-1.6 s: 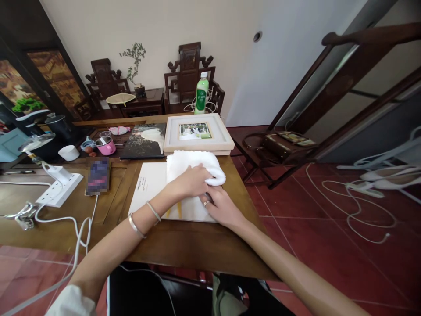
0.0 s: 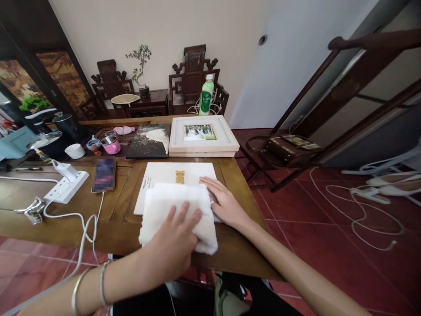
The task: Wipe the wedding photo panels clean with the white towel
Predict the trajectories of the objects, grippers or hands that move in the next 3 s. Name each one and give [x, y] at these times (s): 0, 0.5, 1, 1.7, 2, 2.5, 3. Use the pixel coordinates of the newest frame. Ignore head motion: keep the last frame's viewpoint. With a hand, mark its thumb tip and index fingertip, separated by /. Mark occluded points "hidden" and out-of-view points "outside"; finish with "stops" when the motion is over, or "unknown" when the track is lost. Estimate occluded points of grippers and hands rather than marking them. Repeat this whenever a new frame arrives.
white towel: [178, 216] [170, 175] [171, 180] [142, 212] [139, 205] [142, 175] [141, 210]
left hand: [188, 247]/[194, 241] [174, 195]/[188, 195] [175, 199]/[190, 200] [136, 238]/[152, 249] [136, 228]/[153, 235] [148, 192]/[162, 191] [141, 237]/[152, 245]

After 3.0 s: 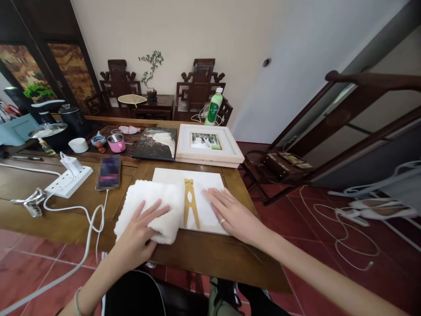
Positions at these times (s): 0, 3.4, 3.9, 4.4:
white towel: [151, 211] [156, 175] stops
white wedding photo panel with couple close-up: [187, 197] [195, 227] [158, 215] hidden
left hand: [146, 238]/[157, 247] [187, 222]/[188, 213] [149, 247]/[152, 224] unknown
right hand: [211, 209]/[201, 193] [233, 210]/[231, 211] [204, 179]/[195, 190] [159, 163]/[157, 148]

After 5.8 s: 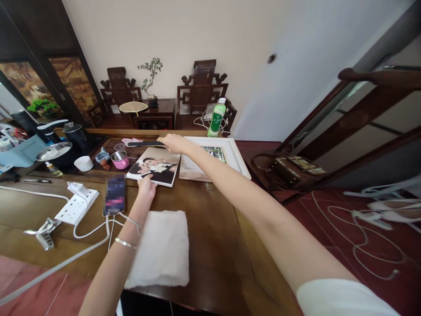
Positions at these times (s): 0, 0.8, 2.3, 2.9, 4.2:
white towel: [161, 248] [161, 248] [161, 248] [143, 272] [140, 253]
dark wedding photo panel with full-length couple: [147, 145] [148, 143] [286, 292] [285, 304] [219, 266]
left hand: [153, 171]/[149, 169] [160, 169]/[160, 170] [188, 267]/[186, 239] [134, 268]/[147, 244] [150, 246]/[159, 234]
right hand: [166, 146]/[159, 143] [169, 147]/[159, 143] outside outside [270, 274]/[266, 260]

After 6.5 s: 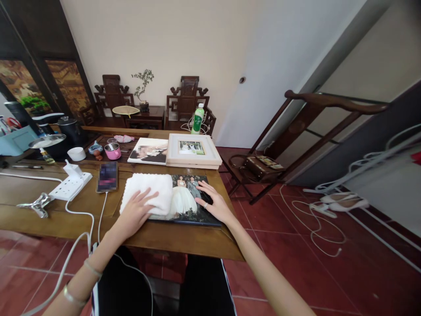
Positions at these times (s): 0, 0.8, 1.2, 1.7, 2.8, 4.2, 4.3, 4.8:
white towel: [147, 194] [146, 197] [145, 180] [142, 194] [147, 199] [162, 177] [162, 185] [146, 190]
left hand: [150, 210]/[157, 210] [147, 215]/[153, 217] [150, 196]/[156, 194] [145, 210]/[152, 209] [152, 215]/[159, 214] [171, 187]/[175, 185] [169, 200]/[175, 199] [152, 207]/[156, 206]

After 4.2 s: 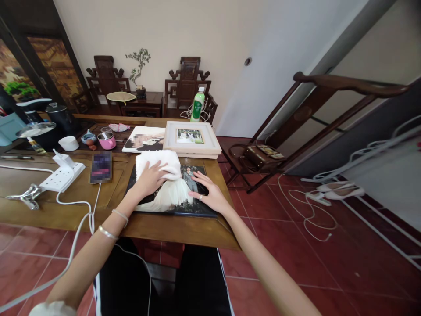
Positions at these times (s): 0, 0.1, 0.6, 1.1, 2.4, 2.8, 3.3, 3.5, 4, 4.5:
white towel: [158, 167] [158, 176] [141, 181] [140, 182] [167, 180] [169, 179] [171, 178] [171, 202] [187, 212] [186, 165]
left hand: [167, 178]/[171, 176] [164, 191]/[171, 190] [147, 198]/[152, 197] [145, 199]/[149, 198] [175, 197]/[179, 196] [176, 194]/[183, 189] [175, 195]/[186, 192] [173, 219]/[187, 221] [191, 231]/[202, 238] [201, 171]/[203, 171]
right hand: [189, 193]/[189, 178] [189, 193]/[189, 178] [190, 191]/[190, 176] [189, 190]/[189, 178] [195, 184]/[190, 173] [195, 184]/[190, 173] [196, 184]/[190, 173] [197, 181]/[190, 173] [209, 173]/[199, 168] [191, 187]/[188, 178]

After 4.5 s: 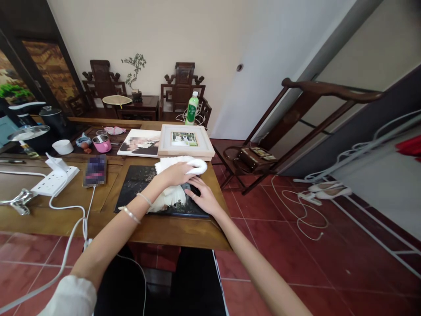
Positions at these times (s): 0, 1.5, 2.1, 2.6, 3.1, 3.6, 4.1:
white towel: [180, 168] [164, 171] [130, 181] [139, 182] [163, 183] [157, 175] [165, 208]
left hand: [194, 174]/[197, 174] [172, 183]/[178, 182] [140, 193]/[147, 191] [149, 196]/[158, 193] [168, 200]/[179, 198] [166, 190]/[175, 188] [168, 230]/[179, 232]

